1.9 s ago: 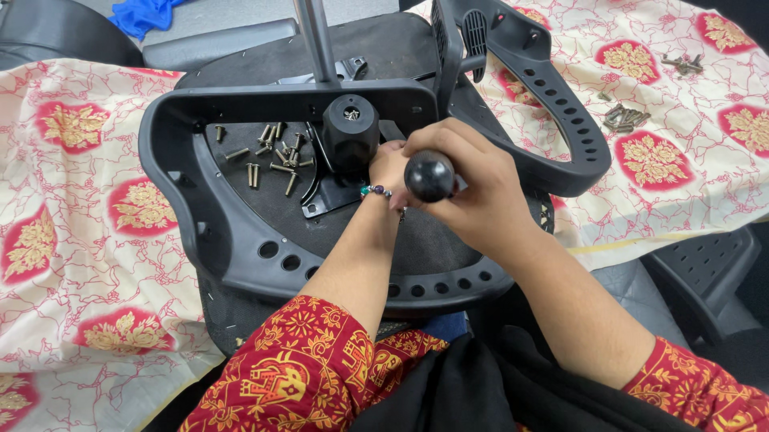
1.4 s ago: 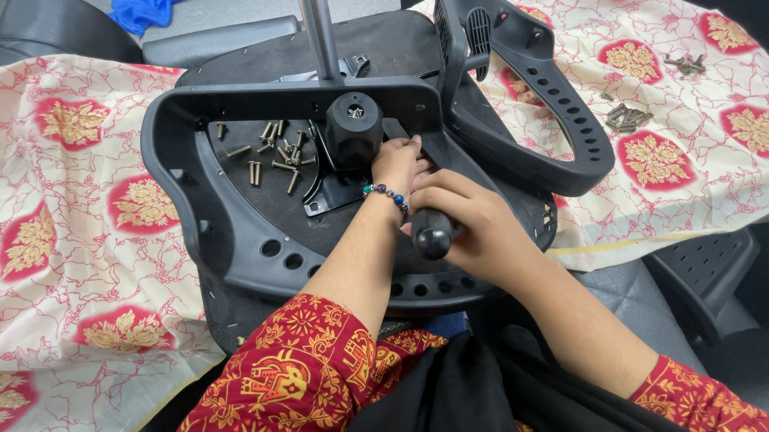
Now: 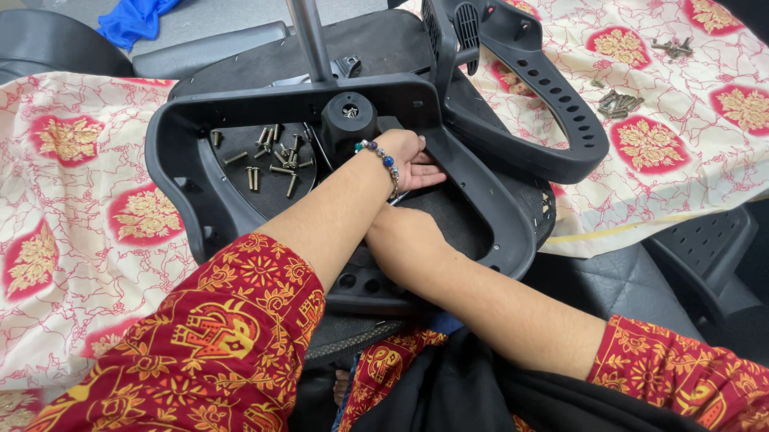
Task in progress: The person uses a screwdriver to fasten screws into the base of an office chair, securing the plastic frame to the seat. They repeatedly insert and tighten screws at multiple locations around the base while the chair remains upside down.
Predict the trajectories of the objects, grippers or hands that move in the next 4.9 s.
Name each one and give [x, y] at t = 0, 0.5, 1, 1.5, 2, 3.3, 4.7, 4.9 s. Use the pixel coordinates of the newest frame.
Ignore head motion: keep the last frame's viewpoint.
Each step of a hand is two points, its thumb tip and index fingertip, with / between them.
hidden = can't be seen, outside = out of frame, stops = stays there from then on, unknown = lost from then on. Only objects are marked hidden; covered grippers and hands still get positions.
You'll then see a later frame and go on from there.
black-handled screwdriver: hidden [410, 228] [414, 231] [384, 236] [395, 241] [438, 76] [430, 69] [440, 72]
black plastic armrest frame with holes: [255, 234] [247, 237] [251, 239] [246, 237] [234, 210] [247, 235] stops
left hand: [422, 139]/[441, 151] [419, 140]/[437, 154] [429, 138]/[433, 143] [417, 128]/[429, 143] [422, 134]/[433, 151] [417, 135]/[410, 140] [400, 131]/[406, 136] [400, 128]/[402, 138]
right hand: [376, 236]/[360, 218] [366, 229]/[376, 230] [383, 240]/[383, 223] [417, 223]/[393, 203] [421, 243]/[396, 219] [403, 95]/[415, 91] [404, 103]/[421, 81] [408, 100]/[423, 85]

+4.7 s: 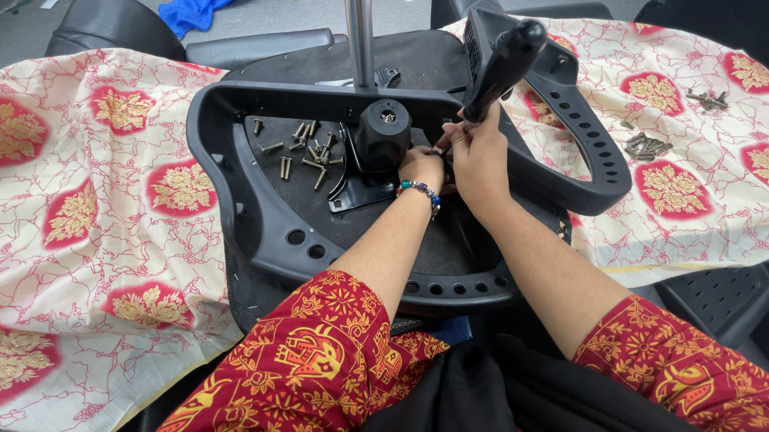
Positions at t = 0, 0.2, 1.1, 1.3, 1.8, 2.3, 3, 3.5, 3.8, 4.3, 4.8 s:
black-handled screwdriver: [483, 96] [492, 100] [479, 83] [483, 84] [497, 87] [500, 93] [499, 94] [461, 90] [457, 84] [452, 76] [451, 81]
left hand: [438, 150]/[441, 154] [438, 146]/[437, 156] [434, 145]/[434, 151] [431, 145]/[433, 152] [439, 146]/[437, 153] [438, 149]/[437, 146] [435, 146]/[439, 150] [437, 145]/[437, 152] [454, 144]/[436, 153] [436, 150]/[445, 148] [443, 144]/[445, 150]
right hand: [451, 124]/[471, 106] [455, 123]/[473, 110] [450, 118]/[463, 103] [451, 118]/[458, 112] [461, 115]/[479, 96] [472, 109]/[494, 76] [472, 106]/[493, 81] [448, 109]/[466, 84] [435, 97]/[457, 92] [435, 94]/[457, 77] [468, 60]/[442, 76]

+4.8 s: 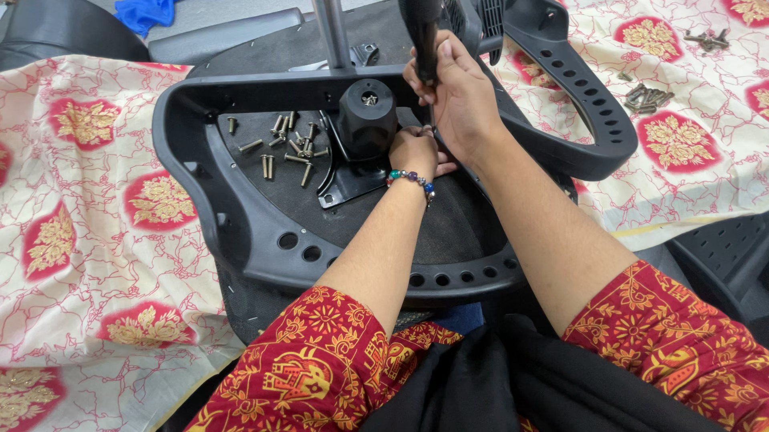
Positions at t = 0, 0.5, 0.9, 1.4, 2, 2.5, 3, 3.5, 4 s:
black-handled screwdriver: [425, 58] [434, 54] [424, 55] [442, 64] [445, 68] [533, 72] [511, 143] [518, 163] [514, 164]
left hand: [429, 125]/[432, 130] [429, 126]/[431, 129] [431, 131]/[433, 126] [432, 129]/[433, 127] [430, 130]/[431, 128] [430, 119]/[428, 135] [436, 145]/[434, 126] [432, 131]/[425, 123] [432, 133]/[424, 125]
right hand: [441, 33]/[416, 54] [455, 34]/[428, 48] [439, 44]/[426, 52] [481, 30]/[428, 81] [485, 34]/[431, 88] [502, 72]/[497, 69] [469, 143]/[471, 116] [479, 152]/[485, 141] [471, 154]/[477, 144]

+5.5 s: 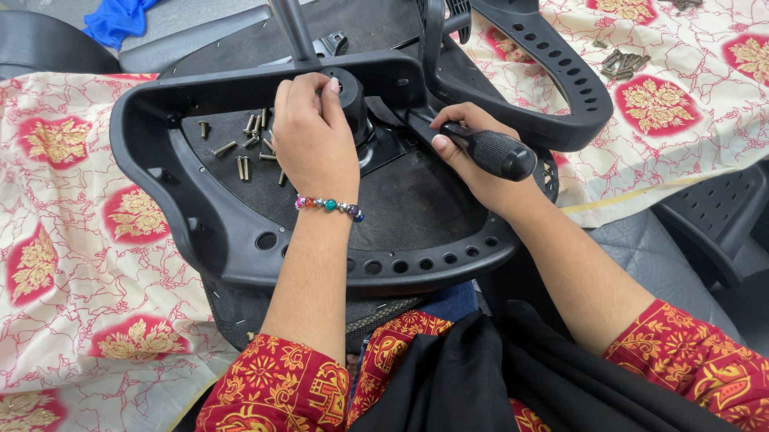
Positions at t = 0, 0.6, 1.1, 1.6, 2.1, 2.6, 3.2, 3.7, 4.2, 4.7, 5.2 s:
black-handled screwdriver: [471, 142] [483, 134] [547, 103] [521, 53] [510, 53] [543, 58] [555, 83] [544, 95] [546, 89] [523, 83] [505, 78]
black plastic armrest frame with holes: [246, 232] [246, 232] [251, 228] [255, 230] [265, 230] [261, 230] [254, 228] [260, 233] [262, 233] [265, 235] [268, 237]
left hand: [331, 83]/[329, 88] [332, 85]/[334, 76] [438, 149]/[442, 152] [455, 130]/[447, 127] [458, 123]/[444, 125] [454, 123]/[436, 125] [457, 114]/[473, 152] [496, 189]/[488, 179] [496, 190]/[490, 180] stops
right hand: [432, 141]/[438, 124] [443, 133]/[447, 118] [508, 91]/[532, 85] [525, 36]/[524, 46] [493, 51]/[502, 46] [533, 53]/[532, 53] [575, 62]/[559, 69] [549, 69]/[545, 65] [546, 88]/[540, 64] [504, 116]/[519, 55] [491, 114]/[497, 74]

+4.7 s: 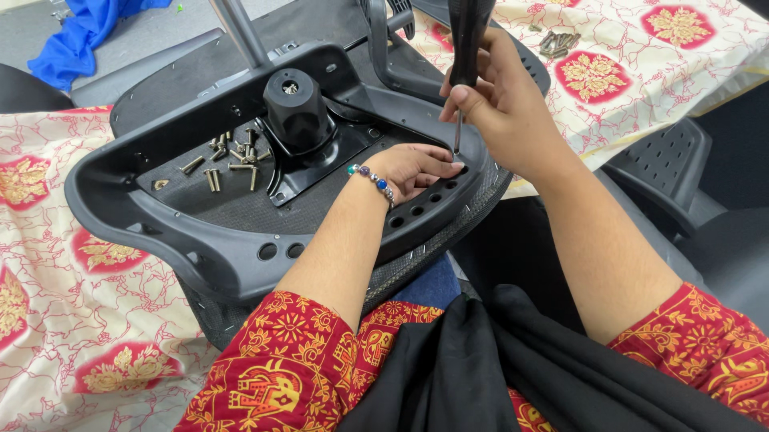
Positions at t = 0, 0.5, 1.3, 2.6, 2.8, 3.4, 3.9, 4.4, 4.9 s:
black-handled screwdriver: [465, 62] [449, 60] [450, 68] [428, 71] [436, 73] [424, 75] [424, 63] [418, 75] [439, 61]
right hand: [454, 95]/[457, 37] [442, 95]/[441, 57] [465, 79]/[438, 75] [463, 62]/[419, 96] [463, 79]/[431, 98] [449, 66]/[422, 93] [439, 60]/[416, 86] [442, 67]/[414, 93] [457, 51]/[427, 76]

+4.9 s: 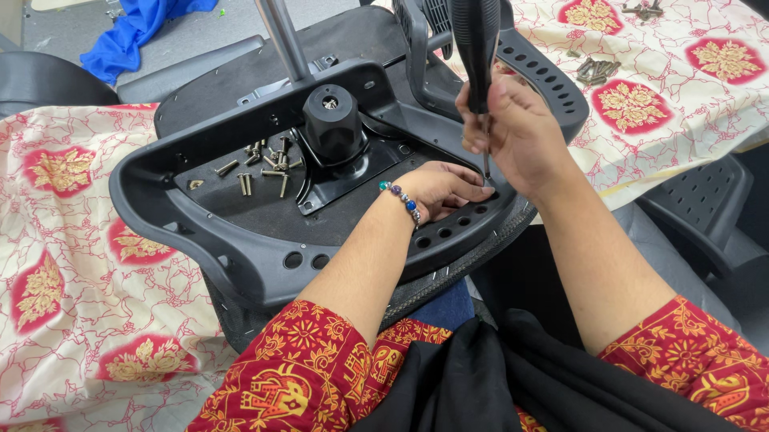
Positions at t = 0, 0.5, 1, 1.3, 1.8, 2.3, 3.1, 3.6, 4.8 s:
black-handled screwdriver: [479, 84] [473, 86] [480, 91] [473, 85] [459, 88] [473, 84] [472, 90] [492, 81] [580, 72]
left hand: [491, 195]/[485, 187] [490, 195]/[481, 190] [491, 195]/[481, 191] [490, 196]/[482, 192] [487, 195]/[478, 192] [483, 194]/[477, 192] [483, 193]/[477, 194] [486, 194]/[477, 193] [498, 176]/[489, 170]
right hand: [499, 76]/[465, 98] [492, 76]/[453, 119] [500, 71]/[465, 119] [496, 80]/[461, 102] [488, 81]/[448, 106] [469, 110]/[462, 93] [479, 111]/[468, 102] [503, 89]/[475, 94] [596, 69]/[568, 71]

